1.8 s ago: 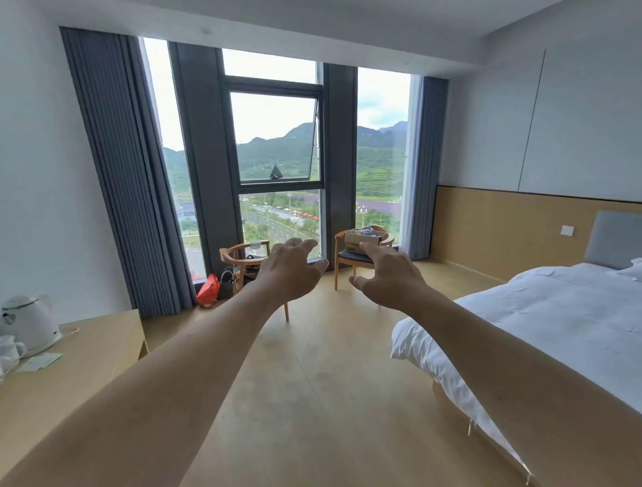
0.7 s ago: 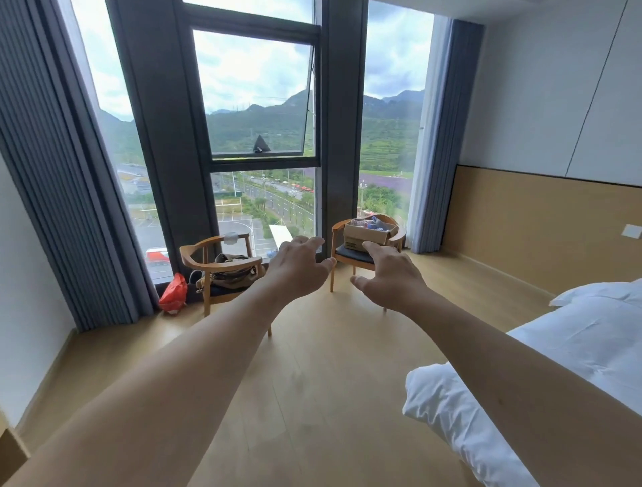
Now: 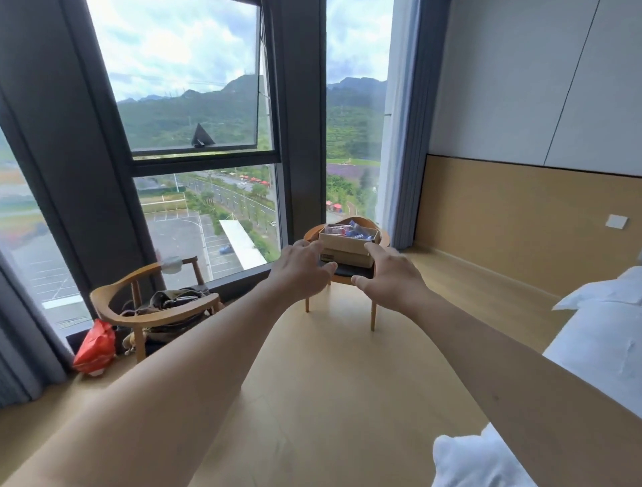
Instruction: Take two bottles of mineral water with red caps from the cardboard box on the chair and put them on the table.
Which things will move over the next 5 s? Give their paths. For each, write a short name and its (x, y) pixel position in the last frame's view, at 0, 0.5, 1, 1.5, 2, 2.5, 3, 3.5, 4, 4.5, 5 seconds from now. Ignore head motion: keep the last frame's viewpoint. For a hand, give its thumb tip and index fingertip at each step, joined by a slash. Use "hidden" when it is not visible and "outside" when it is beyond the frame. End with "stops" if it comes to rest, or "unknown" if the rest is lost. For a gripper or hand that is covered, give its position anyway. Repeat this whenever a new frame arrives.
red-capped water bottle: hidden hidden hidden hidden (338, 232) (338, 232) (338, 231) (339, 233) (335, 222) (328, 193) (302, 175)
red-capped water bottle: hidden hidden hidden (334, 235) (334, 235) (334, 235) (334, 236) (334, 236) (338, 225) (339, 197) (317, 178)
left hand: (335, 262)/(323, 243) (335, 197)/(326, 186) (337, 191)/(332, 183) (337, 183)/(336, 178) (341, 196)/(340, 194) (341, 213)/(341, 213) (334, 230)/(338, 229) (333, 232)/(337, 229) (334, 224)/(333, 222) (331, 195)/(328, 192) (307, 171)/(301, 173)
right hand: (352, 276)/(367, 243) (348, 205)/(355, 192) (344, 196)/(350, 185) (342, 187)/(348, 181) (347, 199)/(353, 195) (344, 214)/(348, 215) (334, 233)/(335, 238) (333, 231)/(337, 239) (334, 222)/(341, 226) (333, 193)/(338, 194) (311, 170)/(312, 174)

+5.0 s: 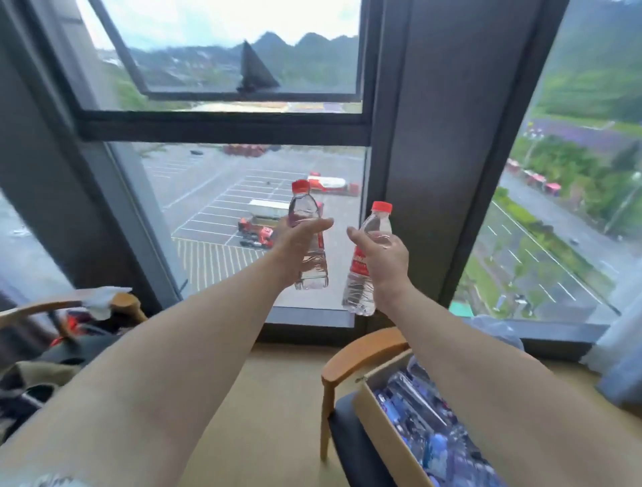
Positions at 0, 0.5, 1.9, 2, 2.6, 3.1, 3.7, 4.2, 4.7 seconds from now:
red-capped water bottle: (308, 237) outside hidden hidden hidden hidden hidden hidden hidden
red-capped water bottle: (367, 260) (77, 298) hidden hidden hidden hidden hidden hidden hidden
left hand: (336, 223)/(319, 220) outside unknown
right hand: (349, 225)/(364, 232) outside/(53, 268) unknown

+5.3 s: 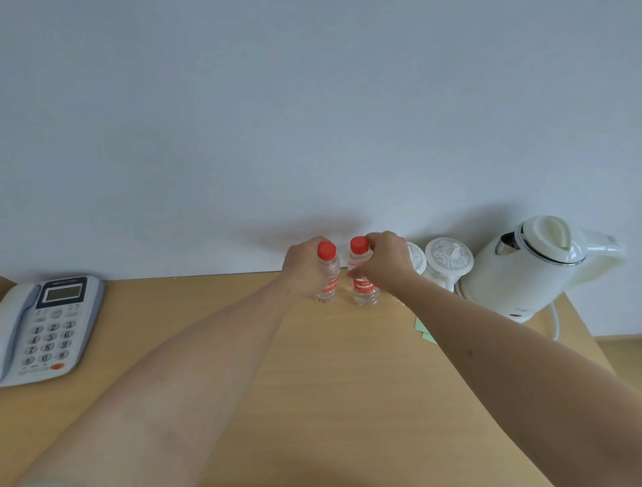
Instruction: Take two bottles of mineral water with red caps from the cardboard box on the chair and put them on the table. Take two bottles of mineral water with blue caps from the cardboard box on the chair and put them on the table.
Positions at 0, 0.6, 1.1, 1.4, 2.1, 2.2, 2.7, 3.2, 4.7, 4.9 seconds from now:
red-capped water bottle: (326, 274) (326, 266) (330, 259) (330, 257) (328, 245) (328, 245) (328, 245) hidden hidden hidden
red-capped water bottle: (363, 274) (358, 262) (356, 257) (356, 256) (358, 242) (359, 240) (359, 240) hidden hidden hidden
left hand: (332, 265)/(331, 254) (334, 262)/(331, 240) (334, 252)/(332, 235) (336, 245)/(322, 219) (375, 288)/(374, 246) (407, 313)/(408, 259) outside unknown
right hand: (348, 276)/(362, 259) (352, 243)/(358, 234) (353, 240)/(359, 230) (354, 237)/(367, 217) (379, 319)/(418, 278) (402, 344)/(449, 300) outside unknown

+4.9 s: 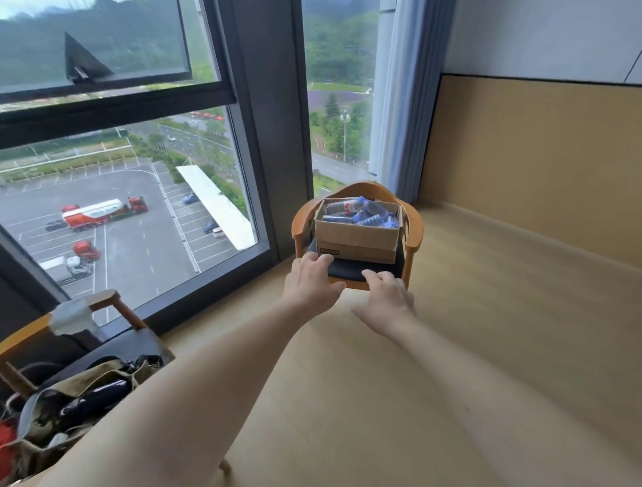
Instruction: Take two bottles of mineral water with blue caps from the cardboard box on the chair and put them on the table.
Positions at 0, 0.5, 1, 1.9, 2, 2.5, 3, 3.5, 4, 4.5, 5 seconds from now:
blue-capped water bottle: hidden hidden hidden (365, 212) (365, 215) (362, 215) (363, 210) (349, 191) (290, 175) (177, 185) outside
blue-capped water bottle: hidden (373, 203) (373, 203) (371, 207) (371, 210) (371, 215) (375, 210) (364, 188) (300, 169) (210, 183) outside
left hand: (344, 280)/(330, 256) (356, 222)/(349, 210) (354, 192)/(349, 185) (365, 210)/(356, 209) (365, 213)/(356, 213) (363, 216)/(354, 214) (367, 203)/(361, 205) (348, 185)/(347, 189) (287, 153)/(294, 169) (176, 165)/(173, 177) outside
right hand: (352, 304)/(365, 268) (360, 239)/(371, 222) (358, 205)/(368, 194) (372, 207)/(372, 200) (372, 211)/(371, 202) (373, 213)/(369, 207) (369, 209)/(372, 203) (358, 185)/(364, 186) (293, 157)/(294, 168) (199, 178)/(200, 182) outside

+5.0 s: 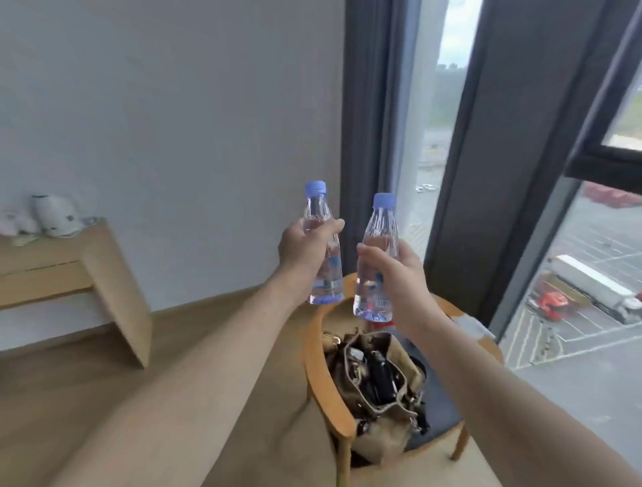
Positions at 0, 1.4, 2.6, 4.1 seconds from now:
blue-capped water bottle: (322, 246) outside outside outside
blue-capped water bottle: (377, 261) outside outside outside
left hand: (341, 221)/(330, 228) outside outside outside
right hand: (360, 249)/(366, 246) outside outside outside

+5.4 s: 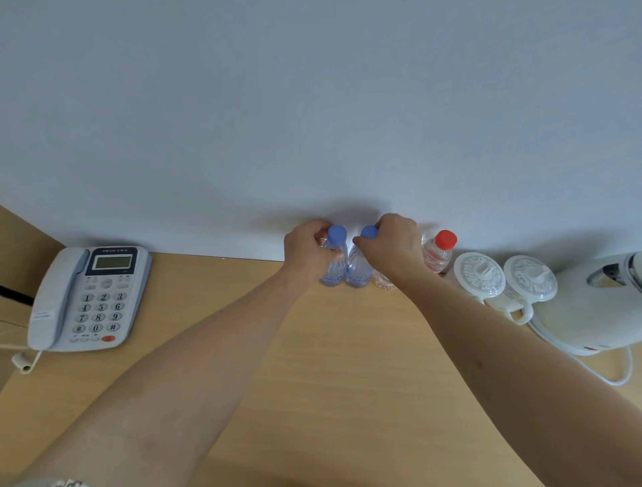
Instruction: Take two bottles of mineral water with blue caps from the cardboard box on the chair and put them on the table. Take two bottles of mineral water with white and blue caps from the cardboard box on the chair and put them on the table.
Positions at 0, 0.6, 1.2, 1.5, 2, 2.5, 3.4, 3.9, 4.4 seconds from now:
blue-capped water bottle: (334, 258) (336, 260) (328, 281) (328, 281) (328, 281) hidden hidden hidden hidden
left hand: (338, 253)/(332, 230) (341, 255)/(332, 232) (384, 267)/(373, 228) (529, 438)/(538, 350) unknown
right hand: (366, 240)/(380, 245) (364, 241)/(378, 242) (396, 304)/(431, 258) (526, 483)/(633, 450) unknown

